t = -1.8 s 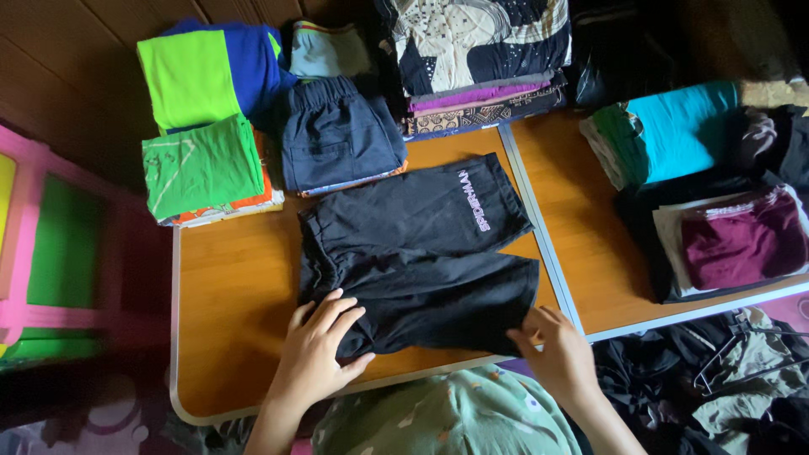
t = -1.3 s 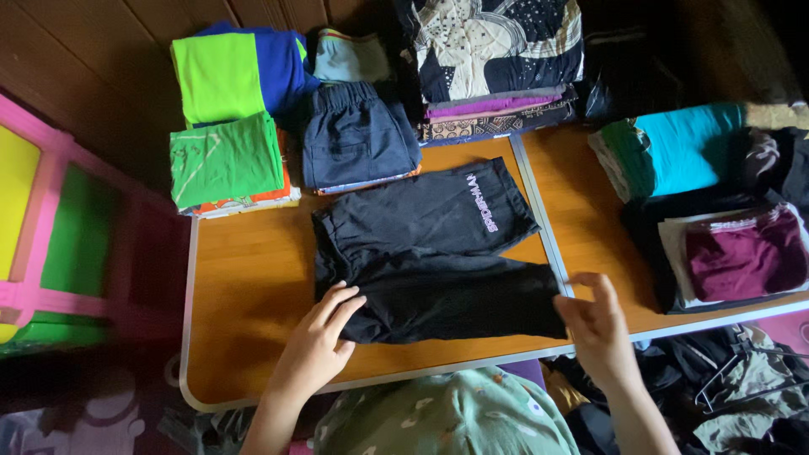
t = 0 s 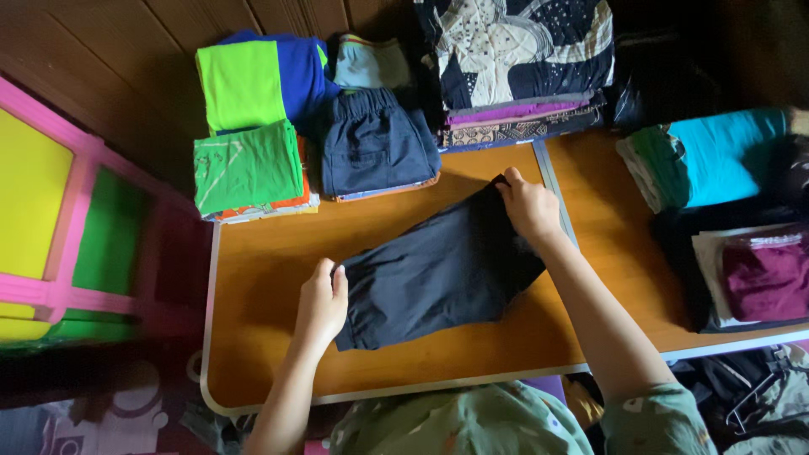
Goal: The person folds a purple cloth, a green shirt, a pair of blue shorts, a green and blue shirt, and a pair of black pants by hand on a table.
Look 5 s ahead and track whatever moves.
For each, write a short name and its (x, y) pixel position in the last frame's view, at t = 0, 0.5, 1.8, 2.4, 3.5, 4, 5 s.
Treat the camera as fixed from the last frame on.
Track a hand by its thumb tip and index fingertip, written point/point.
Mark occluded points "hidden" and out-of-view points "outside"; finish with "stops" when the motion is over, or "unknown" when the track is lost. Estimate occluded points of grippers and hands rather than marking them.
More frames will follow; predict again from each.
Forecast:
black Spider-Man shorts: (430, 272) (454, 254) (472, 247) (471, 253) (466, 263) (473, 256) (372, 146)
left hand: (342, 267)/(334, 276) (400, 295)/(389, 252) (423, 265)/(401, 276) (421, 293)/(403, 291) (452, 285)/(438, 249) (429, 243)/(382, 215) (326, 129)/(319, 115)
right hand: (497, 187)/(511, 182) (397, 297)/(395, 244) (524, 237)/(477, 246) (507, 288)/(555, 251) (485, 275)/(526, 233) (494, 257)/(507, 231) (353, 145)/(341, 101)

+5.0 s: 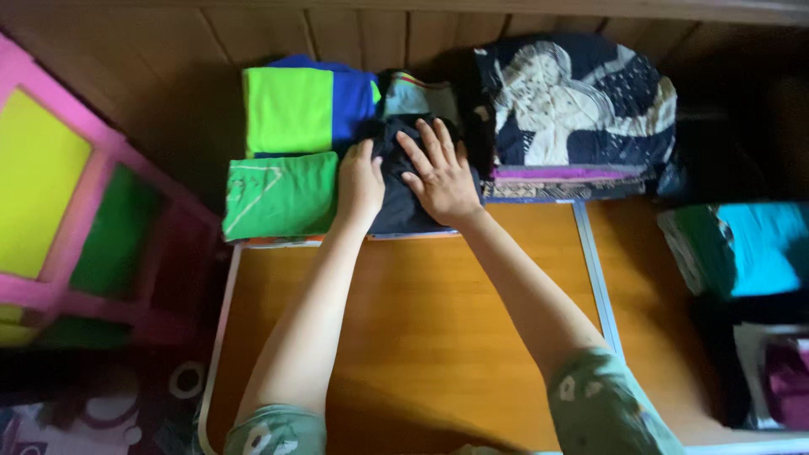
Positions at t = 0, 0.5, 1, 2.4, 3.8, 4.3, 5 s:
black Spider-Man shorts: (407, 174) (380, 139) stops
left hand: (377, 157)/(373, 142) (436, 173)/(434, 129) (701, 406)/(754, 384) (713, 424)/(732, 413) (694, 419)/(705, 413) stops
right hand: (404, 176)/(400, 133) (458, 234)/(490, 180) outside outside outside outside outside

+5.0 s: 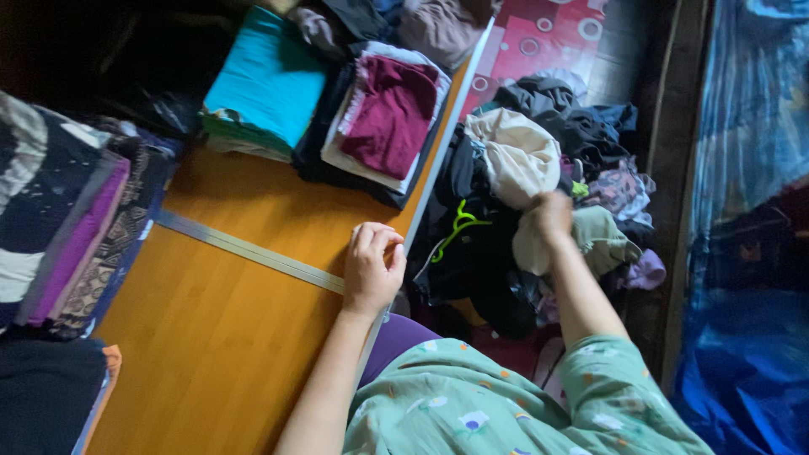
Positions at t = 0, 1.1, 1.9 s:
black garment on a lime green hanger: (465, 250) (507, 275) (537, 305)
left hand: (399, 245)/(396, 239) (399, 241)/(396, 234) (483, 238)/(495, 220)
right hand: (530, 207)/(530, 203) (524, 238)/(544, 240) (552, 269)/(568, 274)

